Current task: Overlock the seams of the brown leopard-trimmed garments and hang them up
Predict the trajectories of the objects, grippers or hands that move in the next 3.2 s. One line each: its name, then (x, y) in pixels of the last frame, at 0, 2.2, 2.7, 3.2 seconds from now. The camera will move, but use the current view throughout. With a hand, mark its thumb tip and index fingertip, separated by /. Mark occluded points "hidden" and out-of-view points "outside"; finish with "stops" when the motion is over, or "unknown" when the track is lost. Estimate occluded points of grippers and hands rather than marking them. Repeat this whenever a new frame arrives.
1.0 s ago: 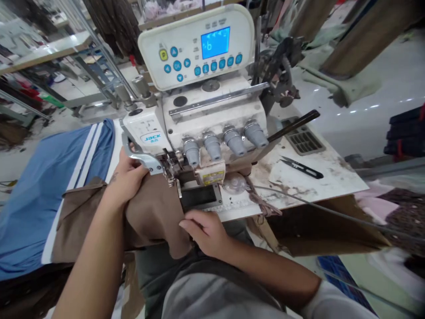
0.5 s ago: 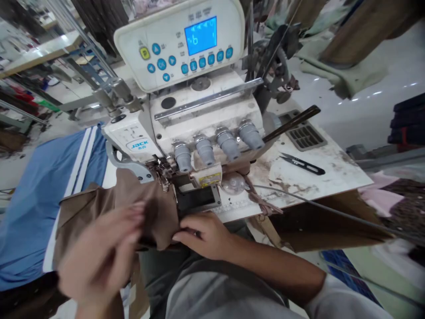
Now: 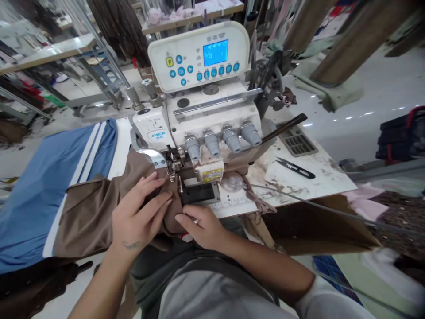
brown leopard-trimmed garment: (110, 208) (112, 214) (112, 216) (111, 195)
left hand: (165, 202)/(171, 194) (91, 251)/(95, 247) unknown
right hand: (176, 217)/(188, 227) (167, 237)/(191, 244) (170, 235)/(192, 244) (173, 245)/(191, 252)

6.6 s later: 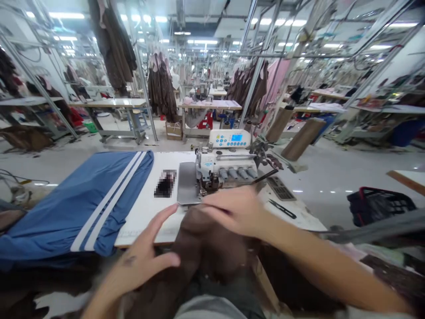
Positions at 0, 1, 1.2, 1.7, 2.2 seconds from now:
brown leopard-trimmed garment: (206, 248) (194, 222) (191, 233) (193, 227) (193, 220)
left hand: (176, 250)/(176, 215) (187, 202)/(192, 200) (204, 201)/(204, 202) (196, 196)/(198, 198) (197, 190)/(192, 190)
right hand: (196, 207)/(199, 208) (207, 224)/(207, 217) (200, 226)/(199, 233) (198, 226)/(212, 238) (203, 224)/(214, 240)

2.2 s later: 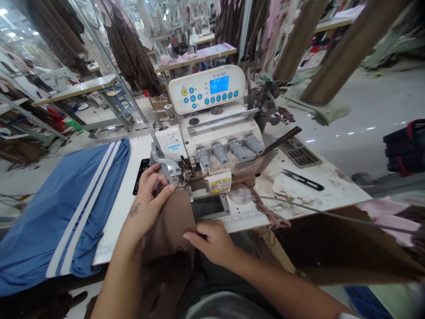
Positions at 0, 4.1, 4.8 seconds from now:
brown leopard-trimmed garment: (169, 230) (121, 201) (151, 187)
left hand: (170, 186)/(165, 187) (110, 212)/(109, 195) (180, 209)/(187, 204)
right hand: (183, 234)/(205, 246) (178, 240)/(185, 249) (185, 239)/(204, 244)

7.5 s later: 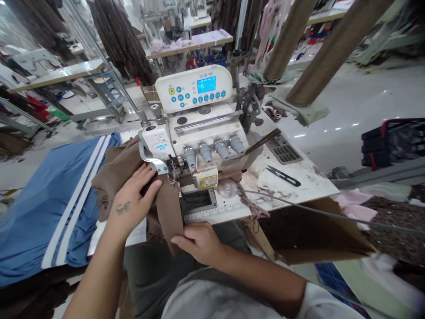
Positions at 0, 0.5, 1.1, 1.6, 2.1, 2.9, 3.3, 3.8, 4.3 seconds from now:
brown leopard-trimmed garment: (136, 177) (138, 189) (119, 176) (119, 173) (119, 173) (118, 171) (126, 190) (182, 247) outside
left hand: (158, 182)/(159, 170) (135, 158)/(140, 148) (163, 186)/(160, 171) (167, 195)/(166, 183) (161, 187)/(163, 190) (152, 170)/(152, 160) (181, 241)/(181, 233) (163, 254)/(159, 234) (134, 290)/(134, 257)
right hand: (173, 240)/(192, 248) (171, 208)/(186, 220) (175, 202)/(172, 211) (181, 203)/(177, 195) (177, 206)/(173, 193) (177, 210)/(174, 196) (175, 210)/(179, 217) unknown

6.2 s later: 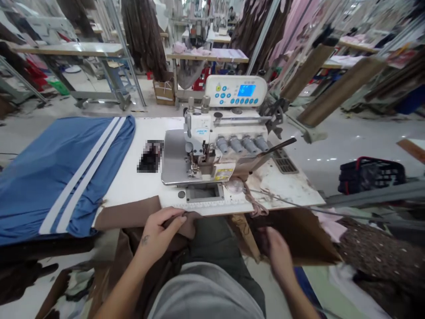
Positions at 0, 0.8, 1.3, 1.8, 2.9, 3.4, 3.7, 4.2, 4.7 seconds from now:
brown leopard-trimmed garment: (143, 235) (146, 269) (146, 265) (141, 260) (170, 211) (178, 212) (175, 207) (183, 212) (181, 201)
left hand: (183, 217)/(186, 215) (175, 230)/(182, 230) (179, 229)/(171, 247) (180, 224)/(184, 234) (159, 170)/(164, 157) (178, 172)/(179, 156) (174, 167)/(172, 167) (186, 174)/(191, 174) (186, 172)/(189, 173)
right hand: (272, 226)/(259, 228) (182, 229)/(194, 233) (182, 227)/(196, 237) (238, 223)/(241, 233) (186, 196)/(187, 200) (191, 194)/(194, 201) (195, 195)/(196, 198) (192, 197)/(192, 204) (185, 210)/(200, 220)

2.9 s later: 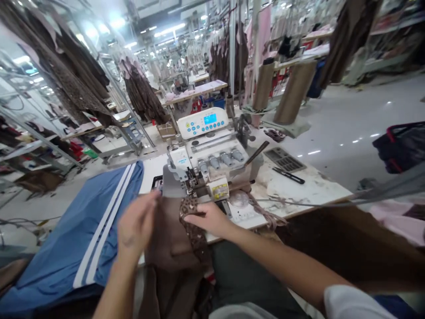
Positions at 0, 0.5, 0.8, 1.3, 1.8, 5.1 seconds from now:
brown leopard-trimmed garment: (174, 241) (183, 241) (179, 237) (186, 240) (184, 229) (169, 253)
left hand: (157, 204)/(160, 191) (175, 201)/(175, 186) (172, 197)/(171, 198) (181, 202)/(186, 200) (182, 199)/(186, 199) unknown
right hand: (186, 223)/(190, 227) (192, 220)/(199, 227) (196, 220)/(199, 223) (193, 223)/(197, 231) (190, 238)/(210, 247) (193, 242)/(210, 248)

